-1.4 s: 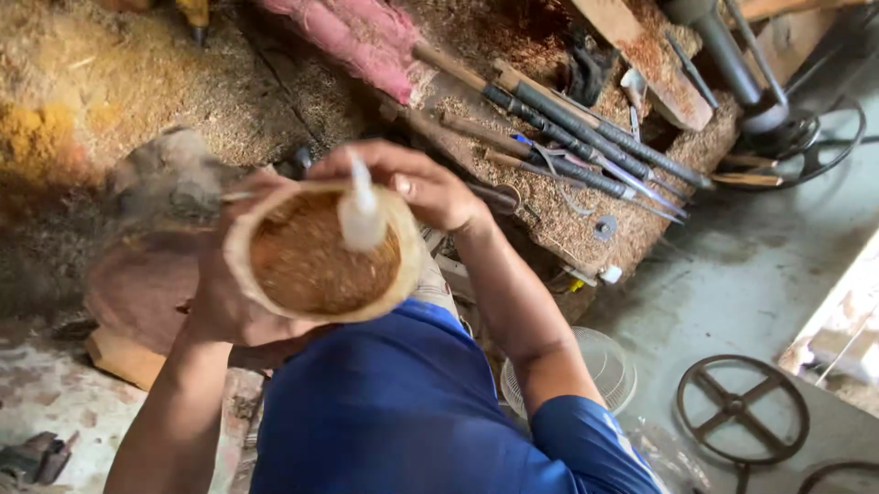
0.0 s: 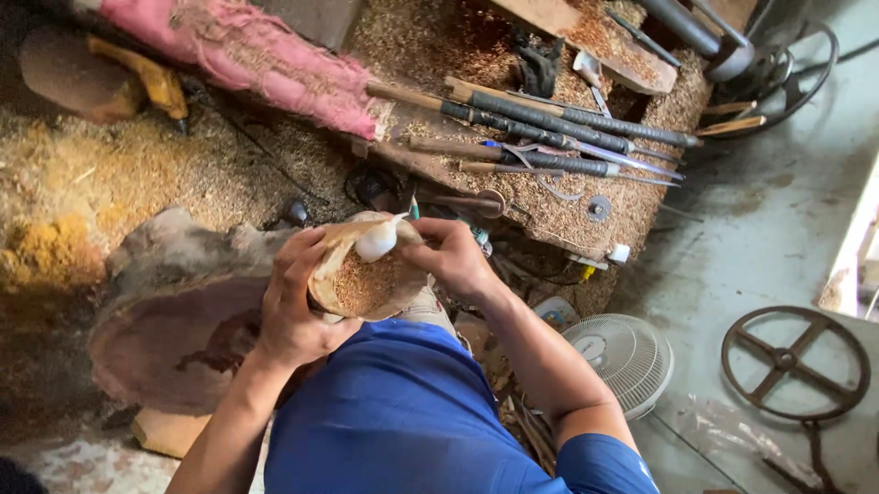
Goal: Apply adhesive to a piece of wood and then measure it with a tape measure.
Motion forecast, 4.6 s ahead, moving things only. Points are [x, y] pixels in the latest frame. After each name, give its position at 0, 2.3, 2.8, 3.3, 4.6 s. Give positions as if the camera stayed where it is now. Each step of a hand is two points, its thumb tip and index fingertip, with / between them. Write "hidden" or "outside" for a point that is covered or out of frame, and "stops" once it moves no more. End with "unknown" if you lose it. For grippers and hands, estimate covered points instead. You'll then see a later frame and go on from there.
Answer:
wooden bowl of sawdust with glue bottle: [365, 269] [631, 55] stops
log with reddish cut face: [185, 313] hidden hidden [222, 313] [219, 322]
tape measure blade: [611, 156] [547, 126] [561, 145] [562, 183] [109, 242]
right hand: [400, 249]/[394, 236] [493, 162]/[499, 154] [476, 157]/[486, 163] [516, 162]/[516, 154] [232, 223]/[229, 245]

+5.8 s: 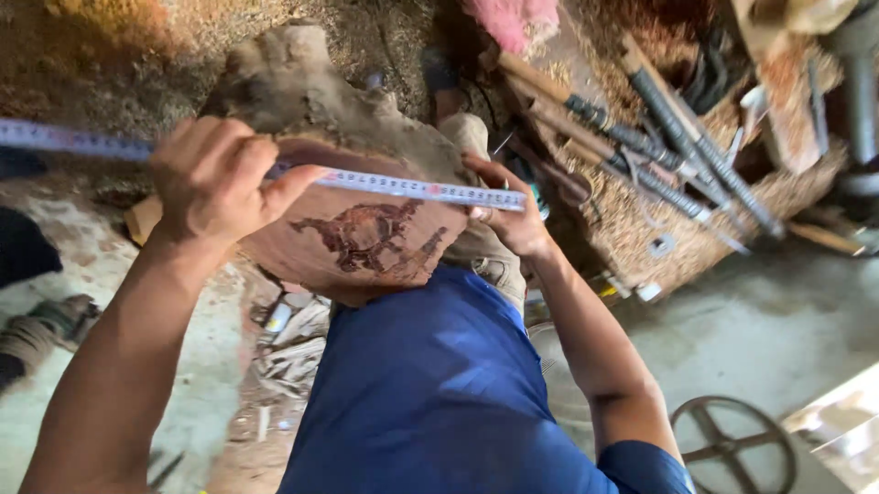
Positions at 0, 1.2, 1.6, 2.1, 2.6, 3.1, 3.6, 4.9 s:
log with reddish cut face: [343, 178] [311, 164] [292, 147] [346, 160] [346, 161] [342, 155] [331, 154] [381, 212]
tape measure blade: [275, 167] [250, 221] [209, 192] [259, 205] [241, 199] [242, 184] [254, 187] [250, 144]
green pencil: [505, 184] [495, 208] [519, 192] [531, 207] [502, 208] [516, 229] [524, 225] [463, 279]
left hand: [321, 178]/[267, 167] [249, 214]/[207, 202] [205, 188]/[156, 183] [287, 201]/[263, 192] [286, 198]/[255, 188] [292, 189]/[255, 182] [284, 183]/[251, 175] [259, 129]/[239, 114]
right hand: [473, 214]/[471, 157] [487, 196]/[489, 194] [510, 179]/[512, 174] [512, 192]/[514, 183] [479, 190]/[472, 183] [501, 204]/[486, 220] [506, 200]/[500, 211] [432, 284]/[454, 278]

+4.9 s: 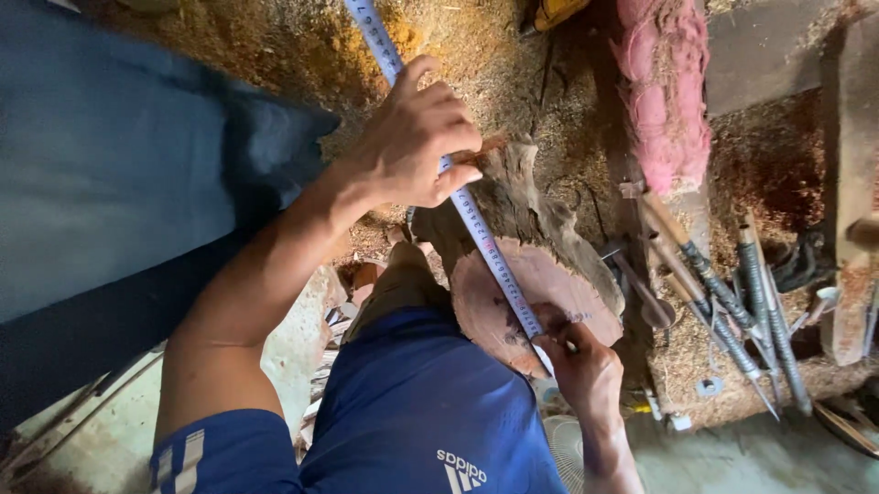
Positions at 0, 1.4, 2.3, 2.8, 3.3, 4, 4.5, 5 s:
log with reddish cut face: [522, 261] [536, 270] [535, 242] [534, 226] [539, 228] stops
tape measure blade: [446, 172] [503, 172] [428, 148] [447, 161] [466, 171] stops
green pencil: [570, 346] hidden hidden [592, 331] [601, 342] [601, 340] [603, 335] [610, 338]
left hand: [477, 170]/[466, 154] [450, 163]/[460, 169] [435, 226]/[431, 240] [552, 342]/[537, 333] [562, 336]/[543, 332] [560, 334]/[556, 329] [561, 331]/[558, 325] [567, 339]/[561, 335]
right hand: [539, 339]/[559, 341] [558, 365]/[584, 377] [554, 321]/[574, 323] [565, 326]/[581, 325] [576, 338]/[589, 340] [574, 336]/[586, 333] [572, 332]/[588, 329] [582, 336]/[594, 336]

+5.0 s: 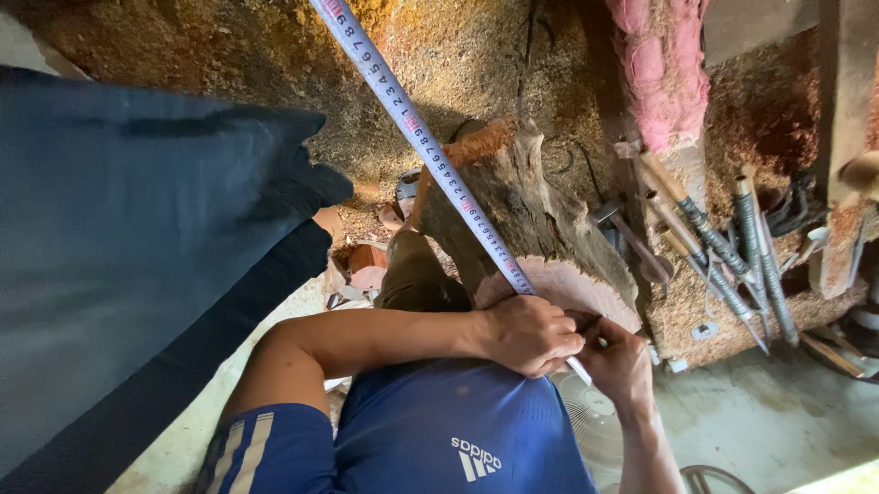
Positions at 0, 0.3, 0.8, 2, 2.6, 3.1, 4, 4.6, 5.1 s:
log with reddish cut face: [533, 236] [547, 232] [555, 249] [559, 249] [552, 234] [554, 218] [547, 228] [541, 225] [552, 220]
tape measure blade: [448, 178] [424, 166] [386, 123] [388, 118] [466, 223] [481, 247] [388, 138] [423, 147] [394, 121]
green pencil: [602, 342] [610, 327] [602, 312] [597, 306] [713, 320] [675, 290] [565, 313] [578, 309] [567, 291]
left hand: [565, 354]/[559, 350] [578, 355]/[569, 343] [574, 332]/[564, 329] [569, 328]/[556, 328] [530, 282]/[537, 278] [505, 258]/[524, 257] [537, 296]/[534, 288] [532, 287]/[514, 306] [522, 255]/[542, 192]
right hand: [574, 340]/[586, 339] [582, 325]/[597, 323] [571, 315]/[587, 314] [564, 314]/[581, 316] [686, 295]/[695, 302] [667, 272]/[662, 278] [555, 303]/[567, 299] [560, 300]/[568, 299] [555, 286]/[560, 282]

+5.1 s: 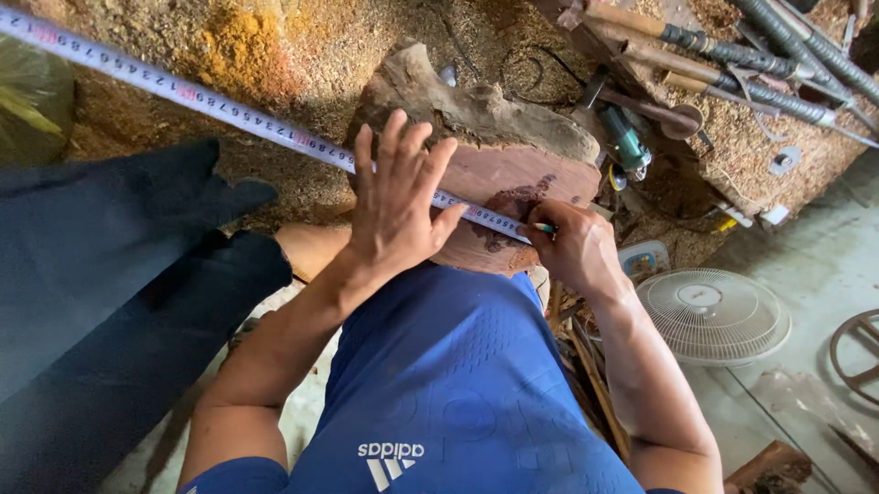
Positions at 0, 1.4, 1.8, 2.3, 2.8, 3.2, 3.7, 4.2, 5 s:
log with reddish cut face: [488, 162] [481, 150] [486, 141] [475, 117] [493, 121] [489, 122] [487, 111] [487, 103] [487, 101]
tape measure blade: [282, 133] [330, 116] [334, 127] [318, 143] [332, 137] [319, 136] [309, 110] [288, 121] [286, 120]
green pencil: [543, 228] [571, 238] [578, 238] [726, 141] [761, 154] [585, 213] [535, 219] [524, 206] [519, 219]
left hand: [466, 209]/[447, 139] [503, 222]/[511, 178] [504, 216]/[514, 178] [477, 179]/[468, 142] [481, 173]/[461, 167] [482, 172]/[460, 170] [478, 180]/[452, 180] [467, 186]/[452, 184] [469, 185]/[452, 185]
right hand: [528, 226]/[531, 221] [545, 237]/[553, 229] [554, 239]/[558, 233] [725, 139]/[749, 87] [772, 153]/[754, 138] [578, 194]/[584, 183] [514, 207]/[524, 207] [502, 193]/[515, 196] [503, 203]/[512, 207]

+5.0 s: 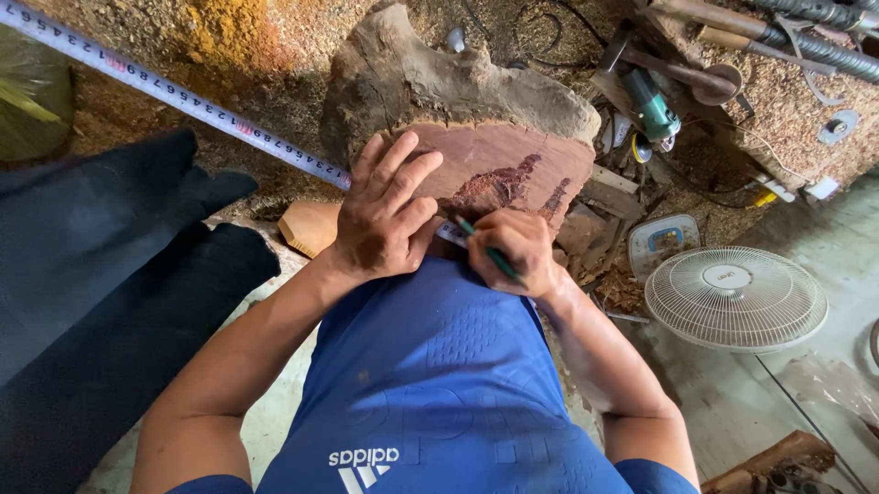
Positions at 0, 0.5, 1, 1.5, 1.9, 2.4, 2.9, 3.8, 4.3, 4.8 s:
log with reddish cut face: [464, 134] [462, 136] [452, 153] [463, 166] [458, 166] [433, 101] [455, 152] [468, 166] [471, 156] [466, 156]
tape measure blade: [261, 139] [262, 137] [317, 150] [391, 162] [390, 155] [630, 176] [399, 265] stops
green pencil: [490, 251] [487, 240] [591, 153] [605, 216] [606, 238] [600, 218] [604, 203] [616, 155] [644, 136] [636, 129]
left hand: [441, 214]/[424, 213] [442, 213]/[425, 210] [441, 206]/[419, 195] [417, 146]/[402, 159] [409, 151]/[389, 145] [708, 185]/[701, 190] [426, 241]/[414, 246] [465, 229]/[443, 233] [441, 240]/[426, 245] [434, 239]/[424, 245]
right hand: [476, 233]/[484, 238] [478, 225]/[484, 232] [542, 182]/[552, 118] [571, 205]/[578, 175] [557, 253]/[560, 203] [563, 235]/[563, 204] [561, 220]/[565, 181] [582, 157]/[587, 166] [609, 121]/[604, 122] [605, 115]/[600, 121]

